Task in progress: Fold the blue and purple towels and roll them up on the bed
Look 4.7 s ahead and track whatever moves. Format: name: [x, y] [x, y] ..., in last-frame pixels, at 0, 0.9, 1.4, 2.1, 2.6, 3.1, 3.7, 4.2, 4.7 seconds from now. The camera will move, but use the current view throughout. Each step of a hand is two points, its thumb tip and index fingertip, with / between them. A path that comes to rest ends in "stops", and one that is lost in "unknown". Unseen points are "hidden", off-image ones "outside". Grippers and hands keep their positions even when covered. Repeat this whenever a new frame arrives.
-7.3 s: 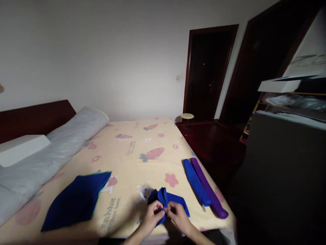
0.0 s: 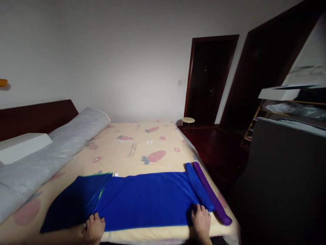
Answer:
dark blue towel with green trim: [75, 201] [75, 201] [75, 200] [82, 183] stops
left hand: [99, 218]/[98, 216] [123, 194]/[123, 187] [99, 193]/[100, 188] [125, 185]/[127, 177] [131, 186]/[131, 179] [113, 185]/[110, 179] [144, 184]/[145, 176] [111, 186]/[108, 180] [112, 185]/[109, 181]
right hand: [195, 210]/[195, 208] [165, 193]/[164, 187] [174, 192]/[175, 185] [174, 192]/[174, 185] [166, 186]/[166, 179] [178, 181]/[181, 175] [157, 184]/[157, 177] [178, 179]/[184, 173] [178, 179]/[182, 174]

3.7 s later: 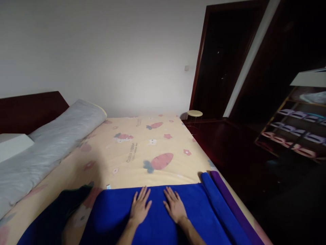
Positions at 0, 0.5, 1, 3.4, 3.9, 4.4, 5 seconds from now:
left hand: [147, 201]/[148, 190] [105, 204]/[101, 194] [106, 202]/[103, 195] [107, 232]/[111, 214] [138, 230]/[138, 214] [137, 230]/[137, 215] [151, 242]/[159, 220]
right hand: [165, 202]/[164, 191] [191, 193]/[197, 184] [191, 194]/[195, 185] outside/[213, 240] [191, 196]/[195, 189] [190, 189]/[194, 182] [162, 243]/[155, 222]

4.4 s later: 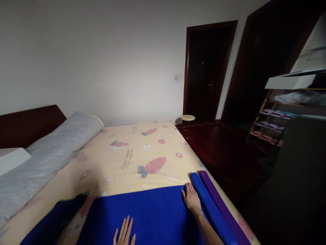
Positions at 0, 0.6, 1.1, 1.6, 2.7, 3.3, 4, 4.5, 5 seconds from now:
left hand: [131, 234]/[132, 219] [145, 244]/[152, 222] outside/[117, 231] unknown
right hand: [182, 189]/[186, 183] [155, 244]/[148, 224] [191, 243]/[186, 224] [199, 244]/[196, 225] outside/[146, 227] outside/[148, 226] [194, 241]/[192, 222] [181, 234]/[178, 214] [173, 230]/[169, 212]

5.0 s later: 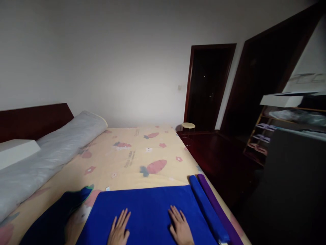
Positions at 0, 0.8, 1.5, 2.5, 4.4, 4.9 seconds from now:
left hand: [123, 232]/[131, 213] [135, 223]/[140, 205] [141, 213]/[145, 197] [105, 199]/[101, 194] [145, 231]/[150, 217] [148, 213]/[149, 203]
right hand: [171, 226]/[168, 210] [161, 218]/[158, 204] [150, 213]/[147, 200] [182, 193]/[186, 187] outside outside

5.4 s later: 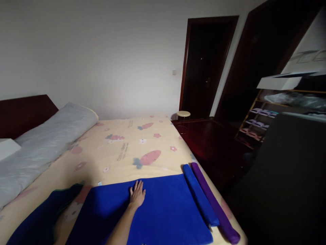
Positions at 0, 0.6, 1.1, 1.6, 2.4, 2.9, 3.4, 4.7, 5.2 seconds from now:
blue towel: [141, 211] [141, 208] [141, 198] [140, 195] [147, 224] [152, 223] [152, 220] [146, 215] [141, 184]
left hand: [143, 190]/[144, 182] [141, 181]/[144, 179] [136, 175]/[140, 173] [94, 180]/[93, 175] [90, 218]/[92, 211] [90, 232]/[93, 217] [94, 228]/[95, 215] [91, 213]/[90, 208] [101, 168]/[102, 167]
right hand: [132, 234]/[132, 222] [131, 182]/[127, 179] [143, 203]/[144, 194] [176, 187]/[178, 179] [192, 207]/[188, 192] [200, 204]/[197, 194] [200, 204]/[198, 190] [196, 202]/[193, 199] [169, 154]/[170, 159]

